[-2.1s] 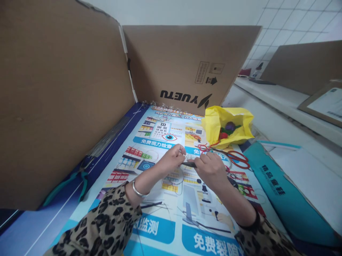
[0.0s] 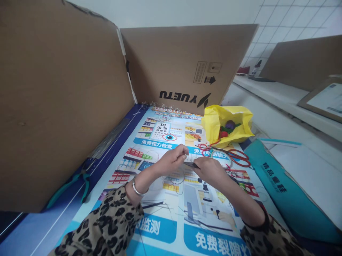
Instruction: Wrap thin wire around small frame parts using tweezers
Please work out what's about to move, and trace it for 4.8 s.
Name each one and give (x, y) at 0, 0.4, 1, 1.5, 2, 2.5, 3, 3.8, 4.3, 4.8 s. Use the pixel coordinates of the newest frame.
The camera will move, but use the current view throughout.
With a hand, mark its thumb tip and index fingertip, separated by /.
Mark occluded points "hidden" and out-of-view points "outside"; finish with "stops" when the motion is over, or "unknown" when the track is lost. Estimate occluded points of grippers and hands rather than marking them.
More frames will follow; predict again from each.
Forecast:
dark metal tweezers: (193, 165) (193, 162) (193, 166) (200, 154) (202, 154) (203, 155) (202, 155) (201, 155) (198, 158) (194, 160)
left hand: (185, 156)/(187, 157) (185, 153)/(186, 153) (187, 157)/(188, 157) (186, 154)/(185, 153) (188, 155)/(186, 159) (190, 161)/(185, 162) (192, 162)/(186, 163) (190, 157)/(187, 158) (188, 157)/(186, 159) (182, 149)/(181, 151)
right hand: (195, 166)/(198, 169) (195, 162)/(197, 164) (195, 166)/(198, 170) (192, 156)/(191, 160) (192, 156)/(192, 159) (193, 158)/(193, 161) (192, 158)/(193, 162) (192, 158)/(192, 161) (189, 161)/(190, 164) (191, 160)/(190, 160)

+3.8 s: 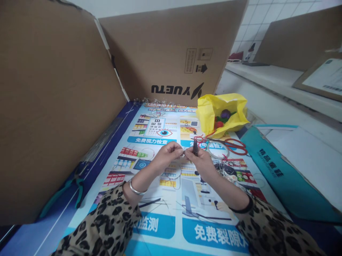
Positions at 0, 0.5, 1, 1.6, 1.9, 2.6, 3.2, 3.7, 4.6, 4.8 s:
dark metal tweezers: (196, 148) (193, 151) (189, 153) (186, 155) (187, 155) (187, 156) (189, 158) (190, 160) (183, 152) (180, 153)
small wire frame with thin wire: (183, 153) (181, 154) (177, 150) (177, 153) (177, 154) (177, 153) (179, 154) (180, 156) (173, 156) (172, 156)
left hand: (184, 151)/(181, 152) (182, 151)/(181, 154) (175, 143)/(174, 146) (175, 144)/(173, 147) (175, 144)/(172, 147) (175, 144)/(173, 148) (176, 148)/(176, 150) (178, 149)/(180, 152) (174, 155)/(174, 158) (173, 153)/(173, 156)
right hand: (186, 152)/(186, 155) (183, 155)/(185, 158) (186, 154)/(185, 154) (191, 153)/(193, 154) (192, 153)/(194, 155) (190, 156)/(192, 156) (185, 160)/(192, 164) (185, 162)/(193, 170) (178, 155)/(179, 157) (176, 156)/(178, 158)

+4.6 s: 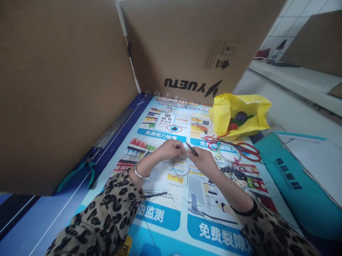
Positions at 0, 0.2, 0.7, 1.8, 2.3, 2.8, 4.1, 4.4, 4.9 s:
dark metal tweezers: (193, 150) (190, 150) (188, 150) (198, 146) (200, 145) (199, 145) (193, 151) stops
small wire frame with thin wire: (183, 153) (182, 153) (176, 153) (182, 153) (186, 153) (186, 153) (182, 151) stops
left hand: (185, 152)/(184, 154) (184, 150)/(183, 153) (173, 155)/(173, 155) (182, 152)/(181, 153) (190, 151)/(185, 155) (188, 153)/(185, 154) (184, 151)/(183, 153) stops
right hand: (188, 152)/(188, 154) (186, 153)/(187, 155) (185, 151)/(185, 151) (190, 147)/(190, 148) (193, 145)/(192, 147) (193, 146)/(192, 147) (197, 152)/(194, 150) (198, 152)/(197, 152) (200, 150)/(199, 152)

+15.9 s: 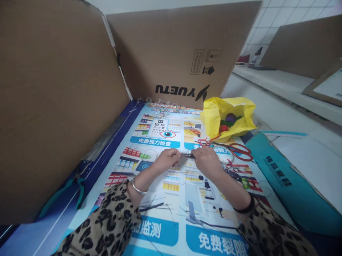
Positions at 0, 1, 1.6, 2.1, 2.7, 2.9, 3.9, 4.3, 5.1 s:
dark metal tweezers: (190, 156) (189, 156) (192, 156) (191, 157) (191, 157) (191, 157) (194, 151) (194, 150) (191, 153)
left hand: (180, 157)/(180, 159) (178, 157)/(179, 159) (174, 150)/(174, 151) (175, 151)/(175, 152) (175, 151)/(175, 152) (175, 151)/(175, 152) (183, 156)/(181, 159) (183, 155)/(183, 155) (188, 160)/(182, 160)
right hand: (196, 156)/(194, 154) (196, 157)/(193, 156) (186, 157)/(187, 158) (186, 157)/(186, 159) (186, 158)/(185, 160) (186, 157)/(185, 159) (189, 153)/(190, 157) (189, 156)/(189, 156) (187, 159)/(187, 158)

